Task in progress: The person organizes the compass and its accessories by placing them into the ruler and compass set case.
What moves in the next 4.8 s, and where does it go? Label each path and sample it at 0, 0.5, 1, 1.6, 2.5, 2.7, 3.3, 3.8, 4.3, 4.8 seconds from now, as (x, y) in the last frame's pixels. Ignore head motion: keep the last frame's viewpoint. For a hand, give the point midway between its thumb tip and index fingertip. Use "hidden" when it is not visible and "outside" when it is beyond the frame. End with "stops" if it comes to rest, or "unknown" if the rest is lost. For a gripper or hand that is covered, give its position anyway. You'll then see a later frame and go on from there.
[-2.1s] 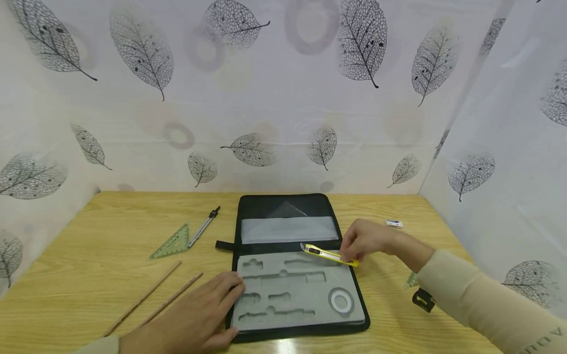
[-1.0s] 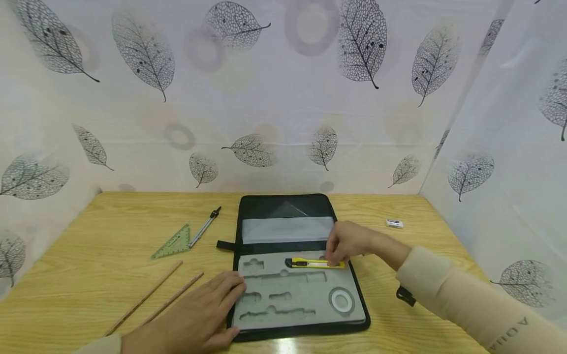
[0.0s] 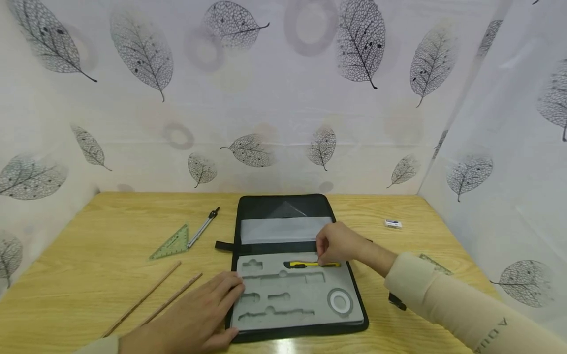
black pencil sharpener: hidden hidden hidden (367, 243) (367, 243) (368, 244) (366, 244) (365, 244) (356, 244) (339, 255)
right hand: (321, 261) (335, 253) (358, 244) (372, 237) (377, 244) (377, 246) (371, 244) (371, 243) (361, 243) (346, 253)

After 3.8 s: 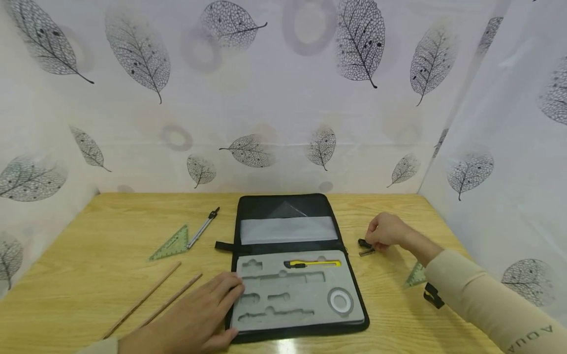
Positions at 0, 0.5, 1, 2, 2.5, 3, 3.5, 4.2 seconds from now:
black pencil sharpener: (364, 244) (355, 244) (338, 255) (298, 279) (279, 293) (259, 301) (251, 300) (248, 302)
right hand: (370, 243) (360, 243) (345, 254) (303, 275) (284, 287) (265, 294) (259, 296) (253, 302)

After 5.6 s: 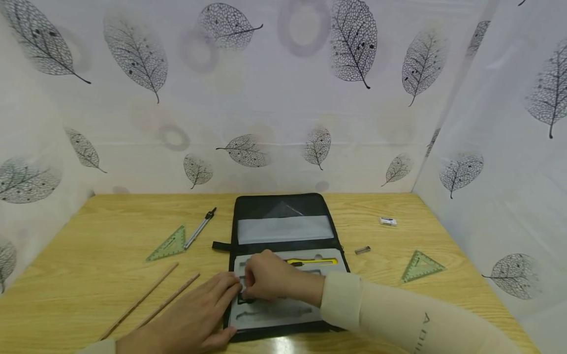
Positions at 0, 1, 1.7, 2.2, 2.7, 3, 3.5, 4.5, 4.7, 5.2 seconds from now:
small clear pencil lead case: (362, 250) (362, 250) (362, 250) (362, 250) (363, 249) (364, 252) (361, 245) (328, 257) (321, 261) (307, 275)
right hand: (246, 293) (314, 259) (379, 234) (392, 242) (366, 245) (364, 247) (360, 242) (332, 254) (326, 258) (312, 270)

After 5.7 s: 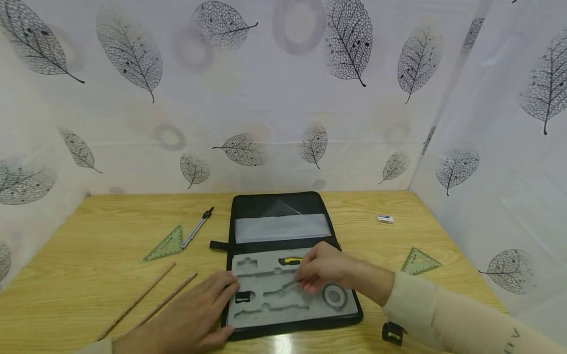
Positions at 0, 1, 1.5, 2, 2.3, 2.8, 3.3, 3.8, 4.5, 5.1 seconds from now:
small clear pencil lead case: (291, 284) (275, 294) stops
right hand: (297, 280) (283, 290) (280, 292) (290, 285) (311, 275) (334, 266) (385, 245) (424, 248) (426, 257) (426, 258)

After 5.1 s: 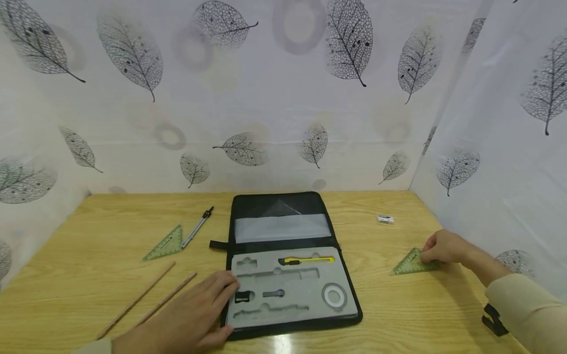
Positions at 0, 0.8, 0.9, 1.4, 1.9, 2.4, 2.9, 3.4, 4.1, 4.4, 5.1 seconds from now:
green transparent set square: (413, 263) (409, 263) (408, 262) (410, 259) (404, 246) (390, 236) (371, 223) (352, 211) (331, 200) (325, 198) (312, 200)
right hand: (426, 258) (420, 258) (421, 258) (419, 253) (409, 239) (396, 228) (378, 216) (362, 204) (345, 194) (339, 193) (326, 195)

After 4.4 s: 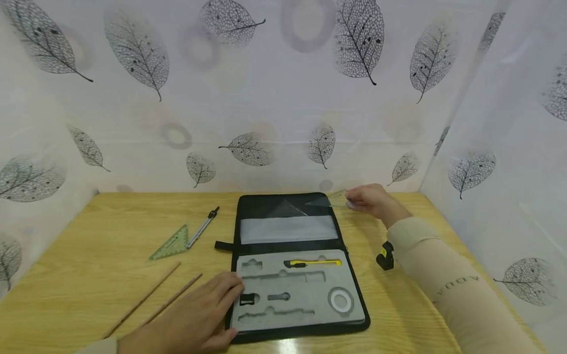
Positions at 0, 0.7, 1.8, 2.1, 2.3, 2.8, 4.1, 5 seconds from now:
green transparent set square: (333, 201) (320, 204) (302, 208) (301, 209) (300, 211) (300, 214) hidden hidden
right hand: (347, 194) (333, 196) (311, 201) (309, 205) (309, 209) (308, 212) (381, 210) (397, 222)

